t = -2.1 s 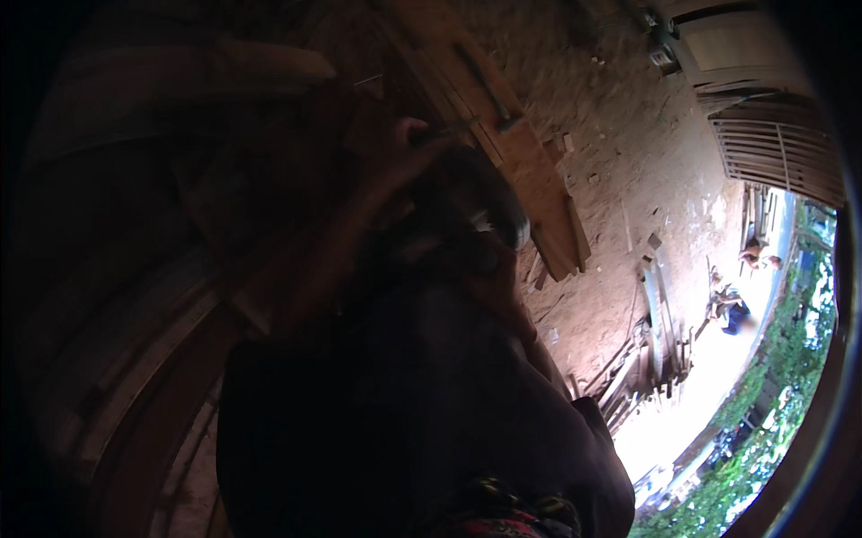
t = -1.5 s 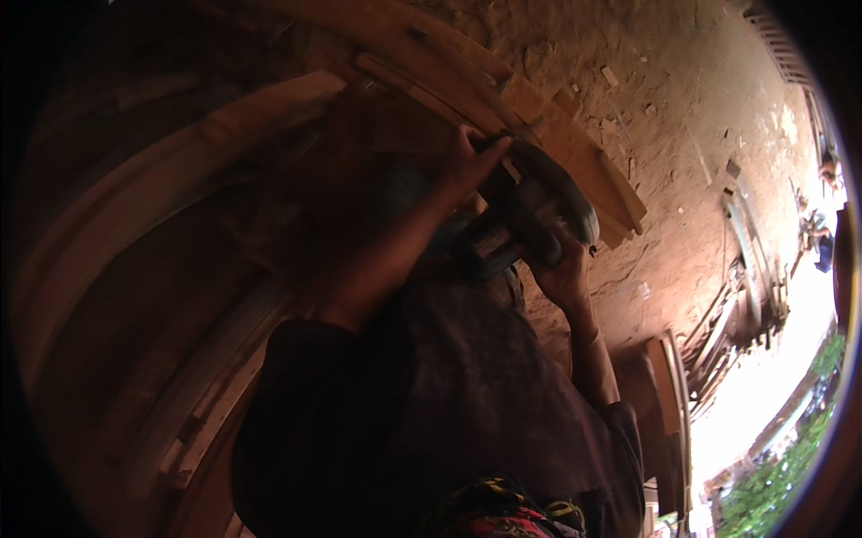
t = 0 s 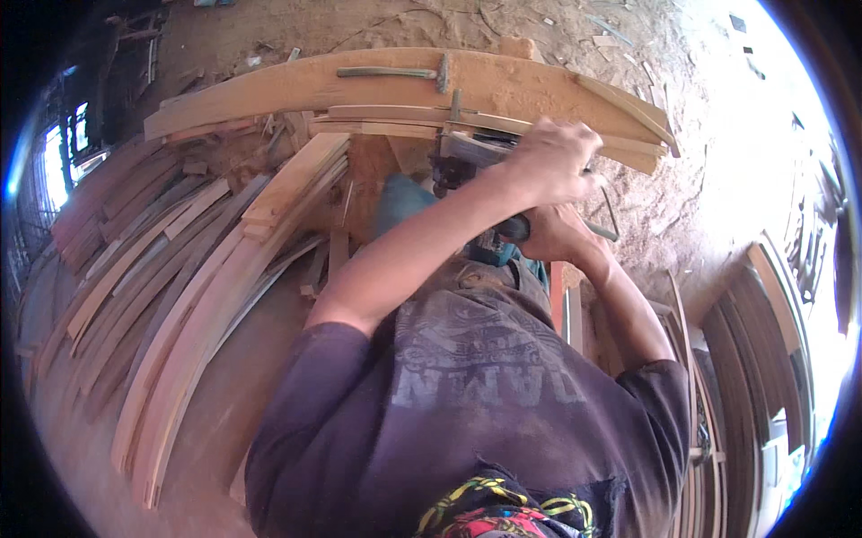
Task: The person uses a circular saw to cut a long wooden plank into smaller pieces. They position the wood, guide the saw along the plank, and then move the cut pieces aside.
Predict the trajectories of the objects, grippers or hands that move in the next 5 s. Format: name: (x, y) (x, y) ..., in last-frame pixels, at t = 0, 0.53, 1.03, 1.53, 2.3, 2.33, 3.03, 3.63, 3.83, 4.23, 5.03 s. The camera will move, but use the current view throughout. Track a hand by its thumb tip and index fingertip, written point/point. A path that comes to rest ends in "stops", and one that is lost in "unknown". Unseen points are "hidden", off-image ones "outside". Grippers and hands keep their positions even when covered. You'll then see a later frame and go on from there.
grey and teal circular saw: (496, 191) (520, 179) (505, 172) (498, 172) (494, 175) (494, 175) (496, 169) stops
left hand: (589, 176)/(580, 148) (520, 136)/(521, 106) (452, 123)/(431, 125) (444, 115)/(447, 130) (437, 116)/(437, 131) (437, 116)/(437, 131) (439, 112)/(443, 127) (439, 110)/(448, 129) stops

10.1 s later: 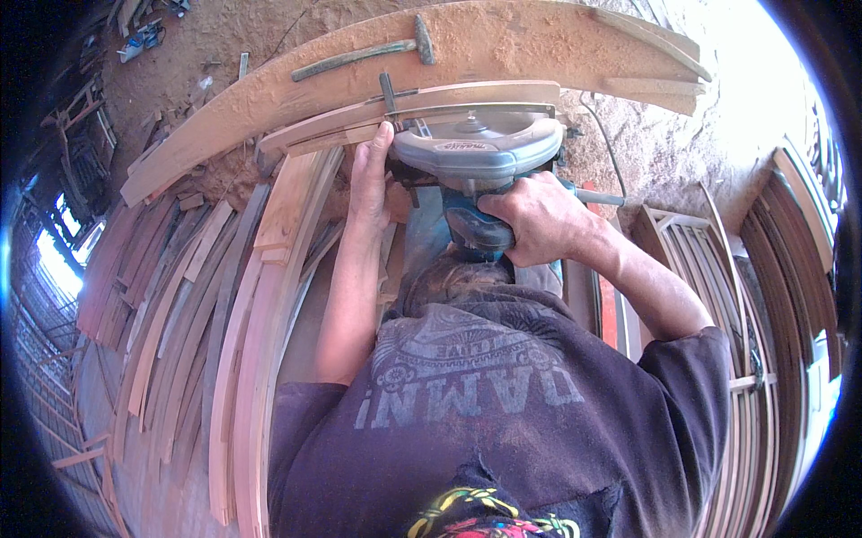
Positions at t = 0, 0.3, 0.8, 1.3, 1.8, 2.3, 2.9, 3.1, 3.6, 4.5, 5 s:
left hand: (385, 126)/(400, 128) (384, 125)/(398, 128) (383, 123)/(402, 129) (379, 127)/(398, 132) (379, 128)/(395, 135) (380, 129)/(396, 136) (382, 131)/(390, 140) (383, 131)/(392, 140) (379, 134)/(388, 144) (406, 163)/(391, 140) (399, 163)/(386, 142)

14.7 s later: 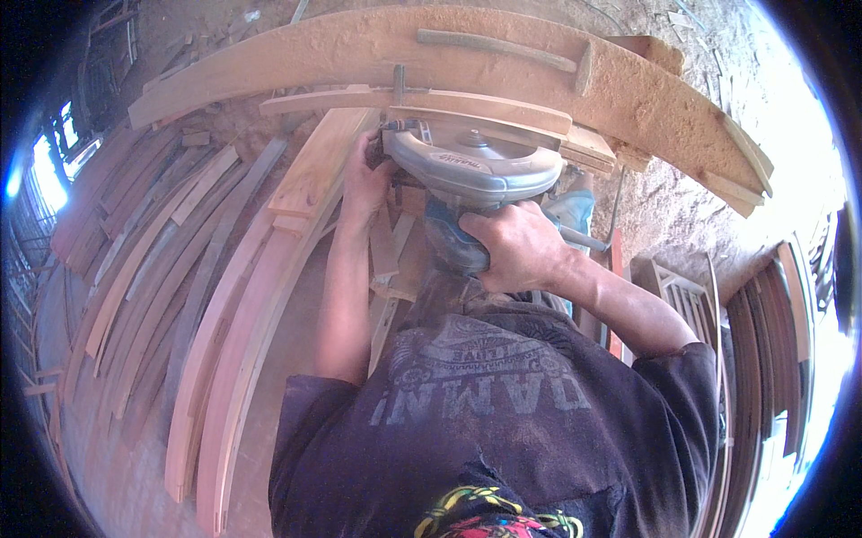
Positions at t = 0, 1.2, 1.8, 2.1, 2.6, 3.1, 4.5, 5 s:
grey and teal circular saw: (470, 180) (467, 176) (466, 175) (465, 175) (464, 175) (464, 175) (450, 168) (373, 152)
left hand: (398, 157)/(390, 130) (397, 156)/(388, 128) (394, 157)/(388, 129) (396, 156)/(388, 130) (395, 157)/(389, 131) (394, 155)/(387, 130) (381, 150)/(376, 125) (313, 153)/(309, 134)
right hand: (486, 267)/(478, 240) (485, 259)/(474, 235) (485, 261)/(473, 233) (484, 261)/(471, 232) (482, 260)/(468, 231) (480, 260)/(466, 231) (462, 248)/(454, 224) (385, 223)/(377, 204)

